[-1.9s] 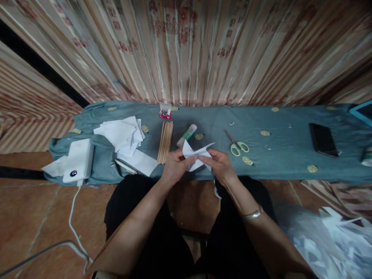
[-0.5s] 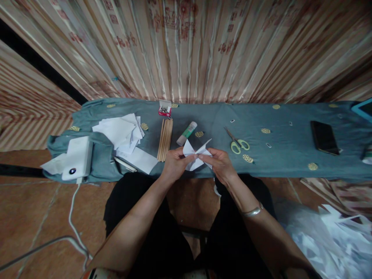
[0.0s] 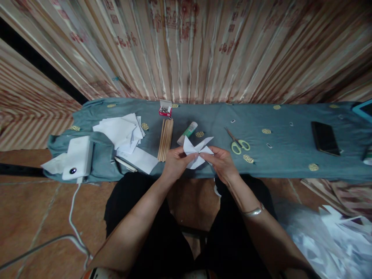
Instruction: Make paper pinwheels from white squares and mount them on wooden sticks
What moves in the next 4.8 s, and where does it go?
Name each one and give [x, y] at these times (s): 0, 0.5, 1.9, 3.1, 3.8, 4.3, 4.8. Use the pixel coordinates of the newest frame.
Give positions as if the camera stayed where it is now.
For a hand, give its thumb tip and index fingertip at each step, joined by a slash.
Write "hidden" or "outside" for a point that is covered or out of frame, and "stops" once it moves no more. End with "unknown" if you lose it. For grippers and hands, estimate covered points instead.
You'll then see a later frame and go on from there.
white paper pinwheel: [198, 151] [197, 152] [204, 148] [207, 168] [211, 166] [213, 166] [207, 174]
wooden stick: hidden hidden hidden [194, 188] [199, 175] [206, 196] [204, 213]
left hand: [201, 155]/[198, 151] [201, 156]/[197, 153] [169, 145]/[171, 139] [202, 180]/[200, 184] [197, 178]/[196, 187] [204, 179]/[205, 189] [215, 182]/[214, 182]
right hand: [200, 154]/[200, 153] [199, 154]/[198, 153] [207, 150]/[207, 148] [212, 172]/[211, 174] [217, 170]/[213, 169] [217, 166]/[215, 167] [212, 171]/[210, 171]

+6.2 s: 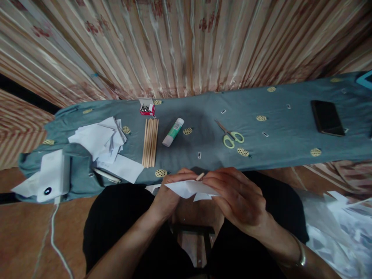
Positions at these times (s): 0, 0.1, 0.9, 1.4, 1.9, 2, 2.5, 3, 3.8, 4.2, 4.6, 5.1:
white paper pinwheel: [191, 189] [192, 189] [198, 185] [193, 171] [185, 174] [185, 173] [188, 174] [189, 175] [189, 175] [187, 175] [185, 176] [180, 151]
wooden stick: [199, 177] [200, 178] hidden hidden [183, 213] [184, 211] [186, 211] [187, 210] [187, 210] [187, 211] [184, 212] [176, 191]
left hand: [199, 184]/[201, 184] [198, 184]/[201, 183] [200, 183]/[200, 182] [196, 178]/[194, 180] [190, 183]/[186, 185] [191, 181]/[187, 183] [190, 183]/[186, 183] [192, 181]/[186, 181] [192, 180]/[186, 184] [191, 189]/[190, 189] [189, 201]/[186, 199] [184, 185]/[179, 180]
right hand: [212, 189]/[204, 184] [213, 190]/[204, 184] [207, 183]/[203, 181] [195, 172]/[195, 171] [189, 175]/[192, 173] [189, 173]/[191, 171] [191, 171]/[191, 171] [191, 170]/[191, 168] [191, 171]/[193, 170] [190, 172]/[192, 170] [186, 175]/[190, 171] [180, 154]/[185, 148]

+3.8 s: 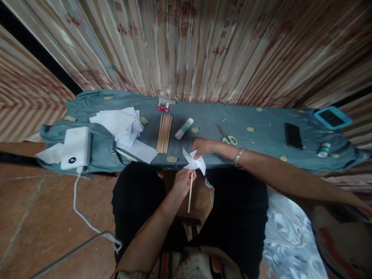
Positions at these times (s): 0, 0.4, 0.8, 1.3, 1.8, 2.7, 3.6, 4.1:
white paper pinwheel: [194, 163] [193, 162] [193, 162] [196, 139] [202, 115] [203, 103] [210, 112] [212, 111]
wooden stick: [191, 189] [191, 189] [189, 189] [189, 169] [195, 144] [198, 132] [200, 139] [203, 136]
left hand: [196, 167]/[192, 169] [196, 173]/[195, 172] [194, 181]/[192, 179] [196, 163]/[192, 161] [202, 137]/[199, 134] [203, 125]/[198, 124] [206, 137]/[201, 134] [207, 137]/[203, 133]
right hand: [197, 159]/[198, 159] [196, 160]/[197, 159] [192, 162]/[196, 159] [196, 141]/[199, 138] [219, 111]/[215, 118] [195, 140]/[194, 143] [231, 119]/[226, 122] [221, 123]/[220, 127]

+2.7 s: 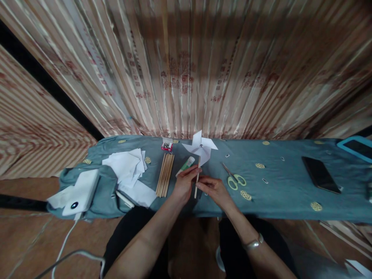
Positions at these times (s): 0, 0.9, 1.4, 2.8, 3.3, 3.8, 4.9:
white paper pinwheel: [201, 146] [209, 154] [211, 153] [214, 155] [212, 153] [214, 153] [214, 156]
wooden stick: [198, 176] [201, 182] [203, 179] [206, 182] [205, 180] [206, 179] hidden
left hand: [202, 169]/[198, 166] [206, 181]/[203, 176] [208, 181]/[204, 176] stops
right hand: [195, 185]/[194, 187] [231, 161]/[228, 163] [220, 167]/[221, 169] [227, 163]/[227, 166] [215, 170]/[219, 175] [217, 167]/[216, 173] [226, 165]/[227, 166]

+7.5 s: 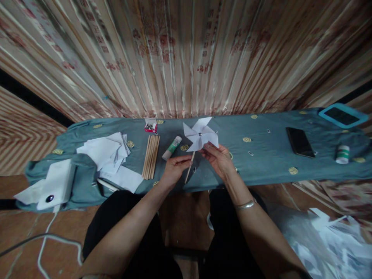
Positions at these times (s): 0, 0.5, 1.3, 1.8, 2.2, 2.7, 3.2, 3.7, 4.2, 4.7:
right hand: [204, 146]/[205, 144] [212, 142]/[207, 145] [217, 139]/[215, 141] [220, 135]/[221, 138] [213, 141]/[214, 142] [212, 142]/[211, 143] [209, 143]/[210, 144] [204, 145]/[204, 148] [217, 140]/[218, 139] [206, 146]/[207, 148]

